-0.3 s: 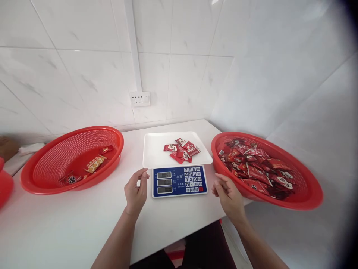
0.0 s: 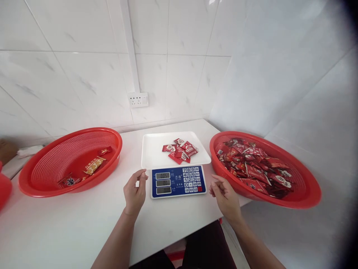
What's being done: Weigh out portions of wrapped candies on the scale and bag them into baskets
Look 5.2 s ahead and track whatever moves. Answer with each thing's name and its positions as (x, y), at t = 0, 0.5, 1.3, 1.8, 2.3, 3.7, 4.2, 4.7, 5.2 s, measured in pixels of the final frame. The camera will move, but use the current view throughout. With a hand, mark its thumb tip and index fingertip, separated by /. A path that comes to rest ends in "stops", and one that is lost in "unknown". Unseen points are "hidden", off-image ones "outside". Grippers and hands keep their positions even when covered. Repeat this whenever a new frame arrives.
red oval plastic basket: (73, 161) (73, 161) (73, 161) (73, 161) (73, 161) (73, 161) (73, 161) (73, 161) (42, 155)
red oval plastic basket: (3, 187) (3, 187) (3, 187) (3, 187) (3, 187) (3, 187) (20, 202) (43, 224) (57, 225)
left hand: (143, 174)/(145, 171) (145, 174)/(146, 170) (193, 152)/(191, 144) (168, 145)/(162, 137) (135, 193)/(127, 182) unknown
right hand: (212, 183)/(211, 176) (211, 182)/(209, 179) (216, 186)/(209, 182) (216, 189)/(209, 186) (216, 189)/(209, 185) (213, 184)/(211, 182) stops

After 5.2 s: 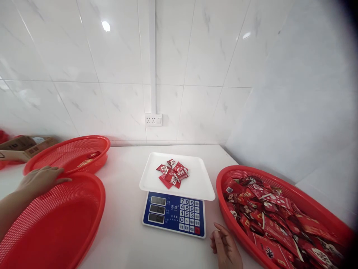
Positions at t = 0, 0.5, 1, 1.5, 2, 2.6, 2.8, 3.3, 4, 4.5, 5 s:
red oval plastic basket: (70, 155) (35, 166) (19, 175) stops
red oval plastic basket: (53, 223) (90, 183) stops
dark red candy with white oval label: (162, 169) (162, 169) (162, 169) (162, 169) (162, 169) (162, 169) (162, 169) (162, 169) (165, 170) (135, 154) (108, 180)
left hand: (74, 179)/(61, 178) (80, 164)/(64, 168) (103, 193)/(100, 175) (123, 220)/(124, 205) (134, 211)/(140, 198) (145, 208)/(160, 178) (132, 203)/(143, 176) (155, 175)/(158, 163) (164, 173)/(168, 169) (136, 156)/(138, 155) (174, 175)/(175, 166)

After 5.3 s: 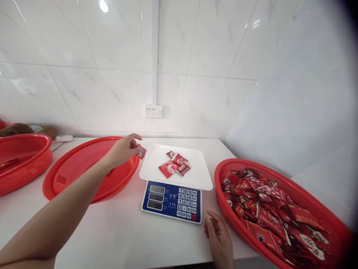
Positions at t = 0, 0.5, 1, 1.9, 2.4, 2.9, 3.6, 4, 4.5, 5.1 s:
red candy with white characters: (141, 152) (114, 173) stops
pinkish red candy packet: (167, 169) (170, 172) (142, 150) (121, 177) stops
red candy packet with white lettering: (182, 168) (182, 168) (182, 168) (180, 167) (87, 174) stops
red candy packet with white edges: (179, 160) (179, 160) (179, 160) (179, 160) (178, 160) (123, 160) (95, 187) stops
small dark red candy with white label: (171, 155) (171, 155) (171, 155) (171, 155) (171, 155) (161, 150) (148, 143) (118, 164) stops
left hand: (143, 148)/(142, 142) (173, 170)/(173, 160) (138, 153)/(143, 146) (146, 201)/(151, 199) (146, 197)/(151, 197) (147, 196)/(152, 195) (147, 196)/(152, 195) (150, 196)/(152, 193) stops
right hand: (208, 218)/(206, 212) (209, 217)/(207, 213) (208, 218)/(206, 213) (177, 172)/(172, 168) (178, 164)/(177, 153) (153, 148)/(156, 137) (148, 145)/(152, 137) (192, 179)/(191, 167) (251, 228)/(247, 199) (266, 193)/(263, 183)

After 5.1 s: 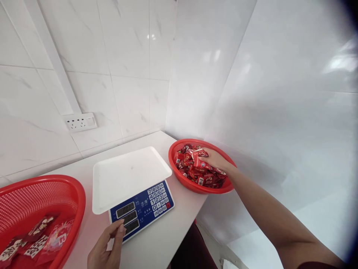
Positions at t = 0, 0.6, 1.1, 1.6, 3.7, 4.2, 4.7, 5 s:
bunch of red wrapped candies: hidden hidden (190, 170) (181, 152) (135, 167) stops
right hand: (199, 157)/(196, 152) (198, 161)/(197, 161) (190, 176)/(187, 165) (178, 158)/(177, 155) (196, 180)/(186, 168) (193, 173)/(191, 172) (186, 171)/(186, 167) (192, 164)/(191, 165)

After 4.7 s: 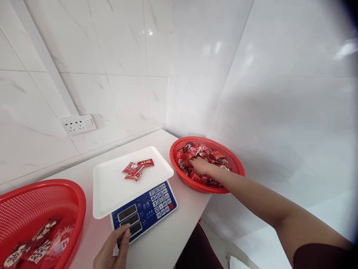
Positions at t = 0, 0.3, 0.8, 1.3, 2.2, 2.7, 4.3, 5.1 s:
bunch of red and brown wrapped candies: hidden (196, 162) (151, 164) (145, 169) (140, 182) stops
left hand: (129, 234)/(126, 228) (129, 234)/(127, 229) (125, 233)/(127, 227) (124, 233)/(127, 227) (122, 234)/(123, 228) (100, 240)/(99, 236) (110, 231)/(109, 227) (123, 233)/(124, 226)
right hand: (189, 170)/(188, 167) (194, 163)/(193, 164) (147, 165)/(148, 165) (141, 169)/(143, 167) (155, 163)/(153, 159) (192, 170)/(191, 170) (197, 180)/(191, 174) (195, 176)/(190, 172)

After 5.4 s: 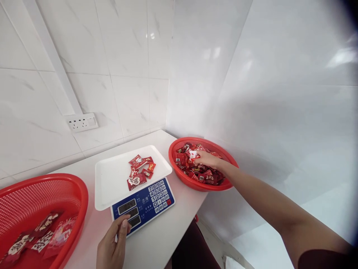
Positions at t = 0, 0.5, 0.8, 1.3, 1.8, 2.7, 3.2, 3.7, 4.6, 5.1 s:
white and pink wrapped candy: (193, 154) (191, 155) (170, 148) (175, 151) hidden hidden hidden hidden hidden hidden
small red wrapped candy: hidden hidden (167, 160) (148, 164) stops
left hand: (127, 223)/(127, 219) (127, 223)/(128, 219) (124, 221)/(127, 218) (120, 222)/(126, 219) (106, 228)/(116, 218) (107, 226)/(118, 219) (104, 228)/(99, 212) (105, 232)/(72, 228) (112, 223)/(104, 210) (111, 224)/(103, 209)
right hand: (195, 162)/(192, 159) (193, 164)/(192, 161) (166, 158)/(165, 154) (170, 157)/(172, 156) unknown

